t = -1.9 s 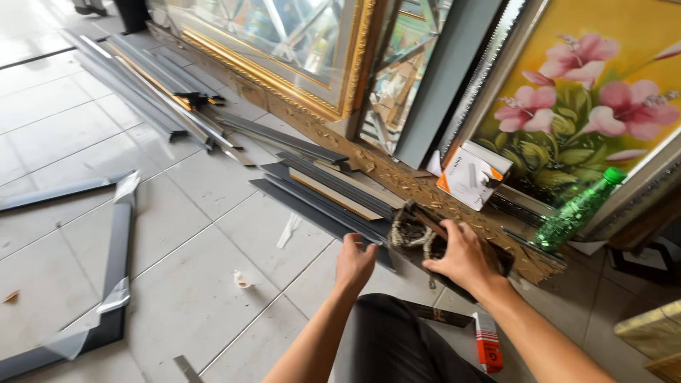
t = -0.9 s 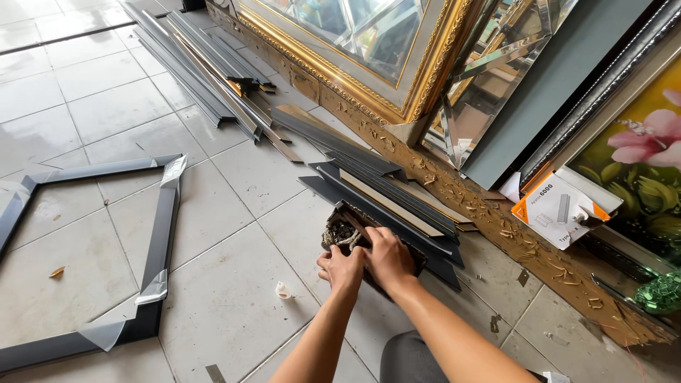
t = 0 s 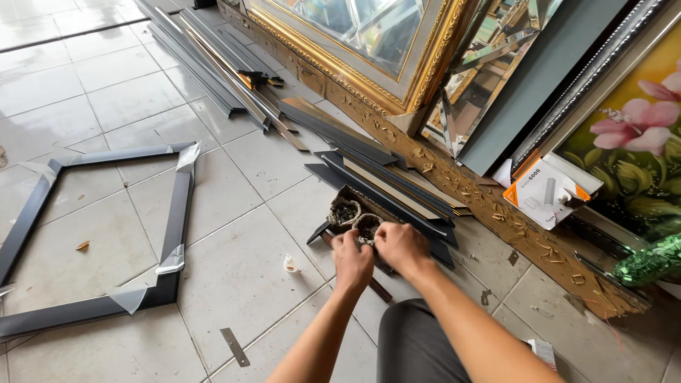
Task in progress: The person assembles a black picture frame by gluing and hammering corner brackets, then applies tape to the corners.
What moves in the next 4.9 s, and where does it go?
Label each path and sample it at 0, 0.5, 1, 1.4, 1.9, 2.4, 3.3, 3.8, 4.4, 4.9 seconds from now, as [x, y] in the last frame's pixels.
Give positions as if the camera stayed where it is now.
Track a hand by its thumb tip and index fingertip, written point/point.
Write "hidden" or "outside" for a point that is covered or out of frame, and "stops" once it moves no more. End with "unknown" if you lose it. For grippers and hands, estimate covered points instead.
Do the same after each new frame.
black picture frame: [101, 236] [101, 236] [101, 236] [101, 236] [101, 236] [101, 236] [93, 232] [116, 206] [96, 161] [129, 231]
handful of small metal fasteners: hidden hidden hidden hidden hidden [269, 296] [255, 314] stops
left hand: [366, 249]/[359, 232] [389, 272]/[373, 243] [391, 267]/[373, 243] [388, 264]/[373, 242] [385, 264]/[376, 244] [283, 306]/[286, 278] [174, 268]/[164, 269] [201, 187]/[178, 197] [65, 151]/[65, 185] [145, 279]/[140, 283]
right hand: [378, 239]/[376, 243] [396, 252]/[393, 244] [392, 251]/[388, 245] [393, 251]/[387, 247] [394, 238]/[389, 235] [290, 285]/[282, 282] [213, 265]/[211, 264] [149, 234]/[179, 228] [148, 176]/[124, 169] [224, 280]/[237, 244]

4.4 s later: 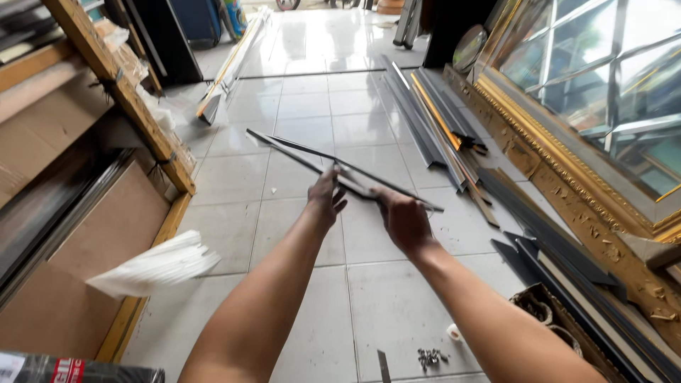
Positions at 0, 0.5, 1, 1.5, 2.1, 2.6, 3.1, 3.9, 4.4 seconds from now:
black picture frame: [340, 172] [328, 227] [329, 237] [334, 239] [336, 246] [337, 240] stops
handful of small metal fasteners: [432, 359] [432, 359] [432, 359] [432, 359] [432, 359] [432, 359] [432, 360] [537, 374] hidden
left hand: [340, 165]/[320, 183] [330, 271]/[321, 270] [336, 288]/[327, 287] [340, 293]/[330, 290] [341, 317]/[337, 323] [404, 327]/[391, 341] [421, 370]/[421, 348] [526, 371]/[528, 363] [552, 370]/[556, 361]
right hand: [381, 201]/[368, 190] [382, 305]/[403, 280] [350, 346]/[386, 314] [383, 308]/[379, 318] [378, 320]/[380, 339] [450, 299]/[447, 315] [445, 366]/[436, 353] [535, 379]/[530, 362] outside/[586, 369]

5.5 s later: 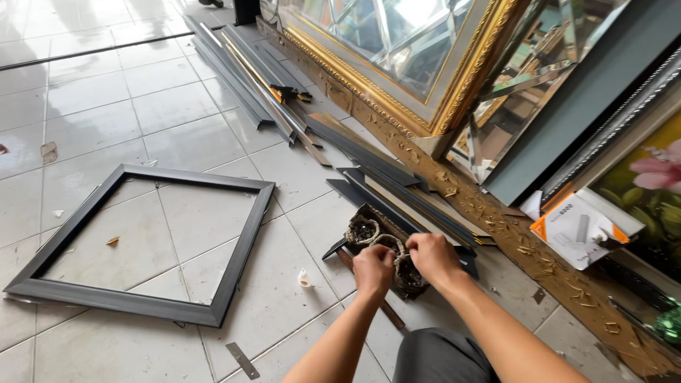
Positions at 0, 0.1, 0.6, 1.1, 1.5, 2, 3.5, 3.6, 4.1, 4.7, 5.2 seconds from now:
handful of small metal fasteners: hidden hidden hidden [362, 225] [349, 269] [342, 278] stops
left hand: [393, 253]/[393, 251] [371, 247]/[373, 241] [357, 235]/[359, 229] [360, 243]/[365, 225] [342, 278]/[347, 266] [333, 298]/[337, 281] [234, 324]/[217, 296] [233, 323]/[219, 297] [235, 322]/[222, 300] [235, 325]/[215, 293] outside
right hand: [415, 250]/[406, 249] [388, 240]/[380, 239] [360, 229]/[363, 224] [364, 222]/[364, 219] [351, 270]/[350, 266] [353, 289]/[348, 284] [232, 294]/[216, 281] [234, 295]/[216, 272] [231, 296]/[216, 267] [222, 290]/[224, 269] outside/[63, 373]

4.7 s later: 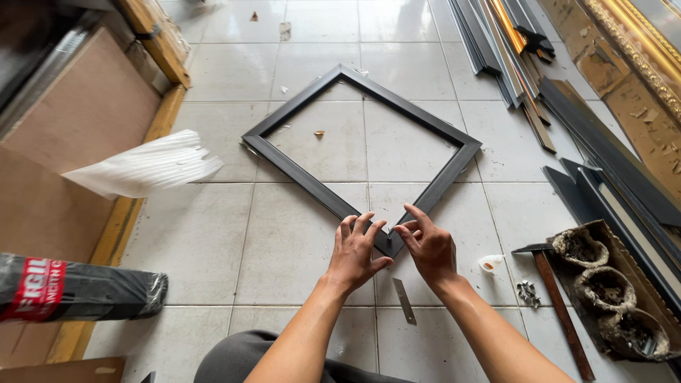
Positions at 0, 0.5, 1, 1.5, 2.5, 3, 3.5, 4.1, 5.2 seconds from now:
small brown board: hidden hidden hidden hidden hidden outside hidden [377, 266] [375, 256]
left hand: [390, 263]/[384, 225] [253, 249]/[231, 225] outside outside outside outside outside [328, 225]/[317, 238] [354, 235]/[369, 219]
right hand: [398, 228]/[405, 208] [274, 251]/[264, 227] outside outside outside outside outside [402, 321]/[401, 240] [403, 288]/[405, 234]

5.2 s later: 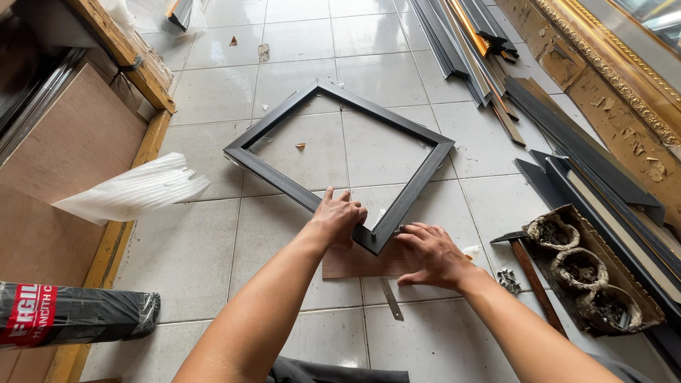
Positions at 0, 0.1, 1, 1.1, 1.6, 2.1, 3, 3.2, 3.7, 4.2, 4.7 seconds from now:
wooden-handled hammer: [534, 282] [534, 282] [534, 282] [534, 282] hidden hidden [524, 265] [506, 253] [407, 256] [407, 257] [406, 263]
small brown board: [367, 259] [369, 256] [379, 246] stops
small white glue bottle: [471, 252] [471, 252] [471, 252] [471, 252] [495, 221] [508, 218] [518, 214] stops
left hand: [347, 241]/[360, 224] [348, 245]/[360, 225] [374, 275]/[382, 249] [405, 272]/[417, 249] [445, 272]/[455, 253] [461, 260]/[470, 241] [446, 287]/[449, 259] [411, 277]/[411, 252] [386, 271]/[383, 241] stops
right hand: [397, 287]/[395, 236] [397, 275]/[398, 235] [398, 249]/[399, 251] [441, 239]/[445, 249] [485, 221]/[488, 225] [504, 217]/[516, 207] [511, 271]/[516, 273] [493, 252]/[494, 255] [403, 260]/[392, 231] stops

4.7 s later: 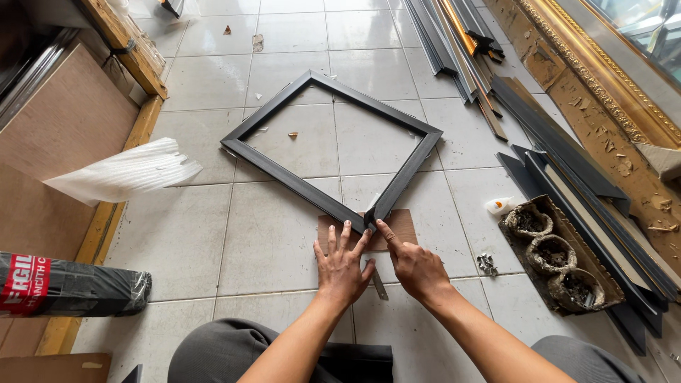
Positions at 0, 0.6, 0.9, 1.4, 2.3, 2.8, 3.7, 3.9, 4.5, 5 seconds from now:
black picture frame: [334, 146] [334, 146] [334, 146] [334, 146] [334, 146] [334, 146] [332, 147] [331, 145] [331, 141] [313, 24]
wooden-handled hammer: [392, 247] [390, 233] [387, 240] [385, 246] [384, 242] [385, 243] [413, 214] stops
left hand: [372, 263]/[370, 232] [371, 265]/[369, 233] [371, 265]/[370, 234] [371, 265]/[370, 234] [371, 264]/[370, 234] [371, 264]/[371, 234] [350, 232]/[346, 235] [356, 240]/[353, 231] [335, 227]/[326, 218] [360, 139]/[407, 151]
right hand: [390, 248]/[377, 222] [391, 236]/[380, 207] [389, 238]/[380, 213] [387, 246]/[377, 222] [386, 245]/[375, 220] [388, 247]/[379, 221] [380, 250]/[388, 219] [369, 244]/[376, 210] [341, 221]/[346, 197] [322, 64]/[342, 87]

